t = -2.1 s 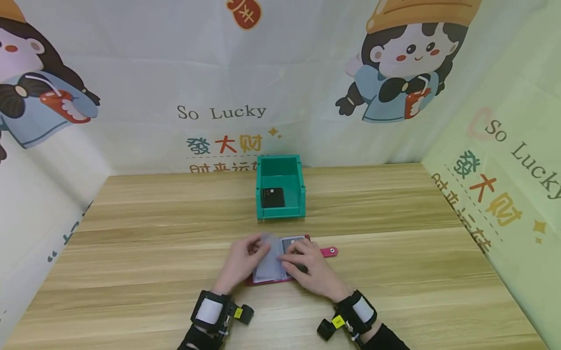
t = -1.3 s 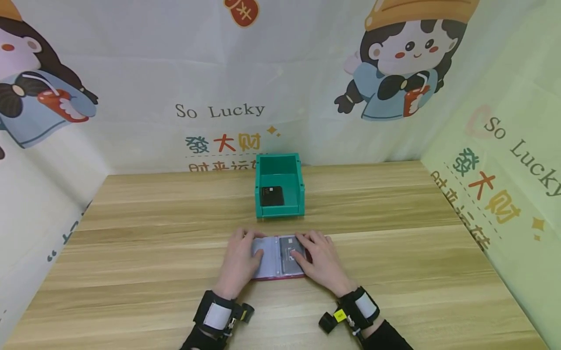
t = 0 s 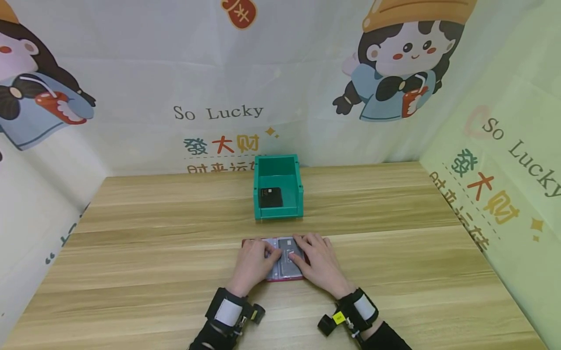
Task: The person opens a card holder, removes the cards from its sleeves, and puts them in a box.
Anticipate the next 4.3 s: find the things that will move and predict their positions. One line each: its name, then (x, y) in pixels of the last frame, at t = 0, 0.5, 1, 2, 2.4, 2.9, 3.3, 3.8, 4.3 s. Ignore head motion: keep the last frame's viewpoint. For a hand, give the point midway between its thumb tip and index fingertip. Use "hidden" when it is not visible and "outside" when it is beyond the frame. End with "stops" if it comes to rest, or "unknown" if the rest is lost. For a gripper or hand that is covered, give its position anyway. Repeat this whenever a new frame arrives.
black VIP card: (290, 258) (290, 258) (290, 258) (290, 258) (289, 258) (289, 258) (287, 258) (281, 258) (266, 254)
left hand: (273, 250) (271, 248) (269, 244) (270, 247) (271, 246) (272, 248) (272, 250) (268, 247) (254, 243)

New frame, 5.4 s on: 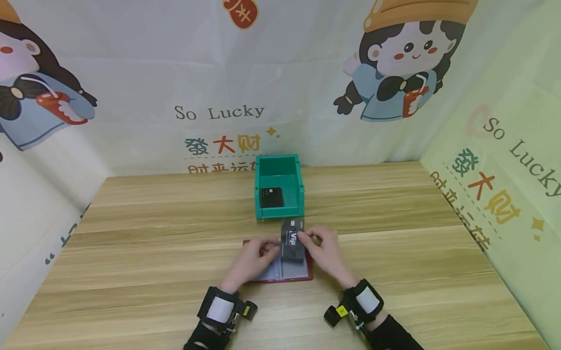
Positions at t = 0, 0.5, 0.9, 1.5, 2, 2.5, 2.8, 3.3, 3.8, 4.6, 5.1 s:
black VIP card: (293, 239) (291, 209) (283, 193) (273, 191) (270, 197) stops
right hand: (292, 234) (290, 206) (281, 191) (270, 186) (269, 188) (270, 190) (271, 192) (277, 205) (287, 223) (287, 237) (287, 237)

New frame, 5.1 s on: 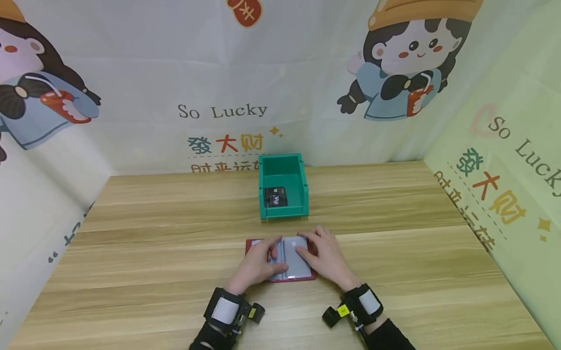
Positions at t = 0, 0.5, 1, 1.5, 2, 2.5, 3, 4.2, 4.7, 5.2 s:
left hand: (278, 246) (278, 245) (277, 239) (280, 242) (261, 245) (256, 247) (265, 246) (271, 248) stops
right hand: (290, 236) (291, 236) (292, 242) (284, 248) (289, 241) stops

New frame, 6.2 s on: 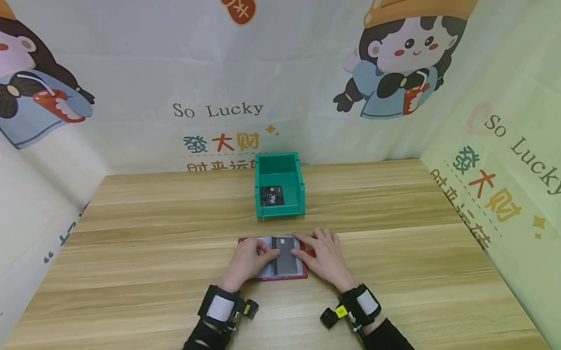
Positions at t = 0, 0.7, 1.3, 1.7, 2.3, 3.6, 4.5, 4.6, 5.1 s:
plain black chip card: (284, 256) (275, 255) (267, 253) (267, 249) (272, 250) (284, 251) (291, 239) (291, 233) (288, 208)
left hand: (270, 250) (260, 247) (255, 244) (253, 242) (257, 244) (268, 244) stops
right hand: (286, 238) (286, 239) (286, 239) (286, 239) (286, 238) (285, 246) (290, 234) (290, 229) (287, 205)

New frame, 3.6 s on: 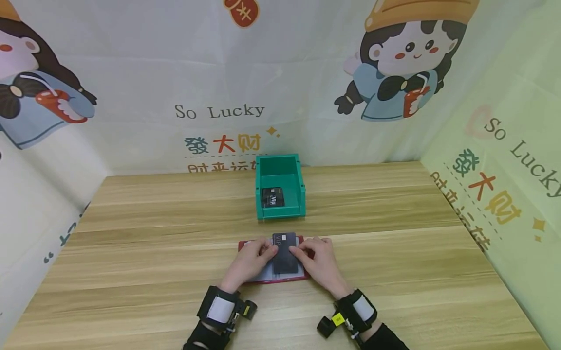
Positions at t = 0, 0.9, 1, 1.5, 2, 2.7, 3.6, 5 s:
plain black chip card: (285, 253) (291, 240) (291, 234) (289, 210) (284, 197) (272, 191) (270, 197) (273, 197)
right hand: (285, 247) (290, 236) (290, 231) (287, 207) (283, 195) (271, 187) (270, 191) (275, 206)

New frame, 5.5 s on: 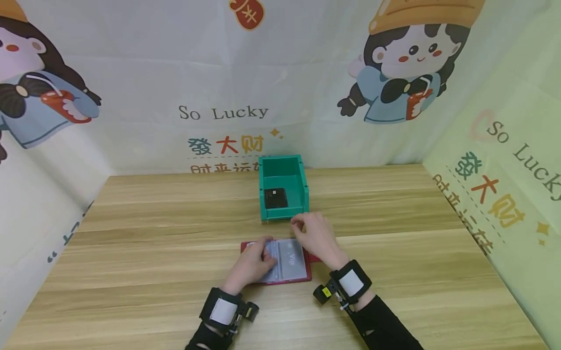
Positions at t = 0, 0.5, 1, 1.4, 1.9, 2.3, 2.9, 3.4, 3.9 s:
right hand: (285, 223) (282, 241) (282, 240) (283, 241) (288, 244) (289, 244) (293, 246) (284, 251) (280, 252)

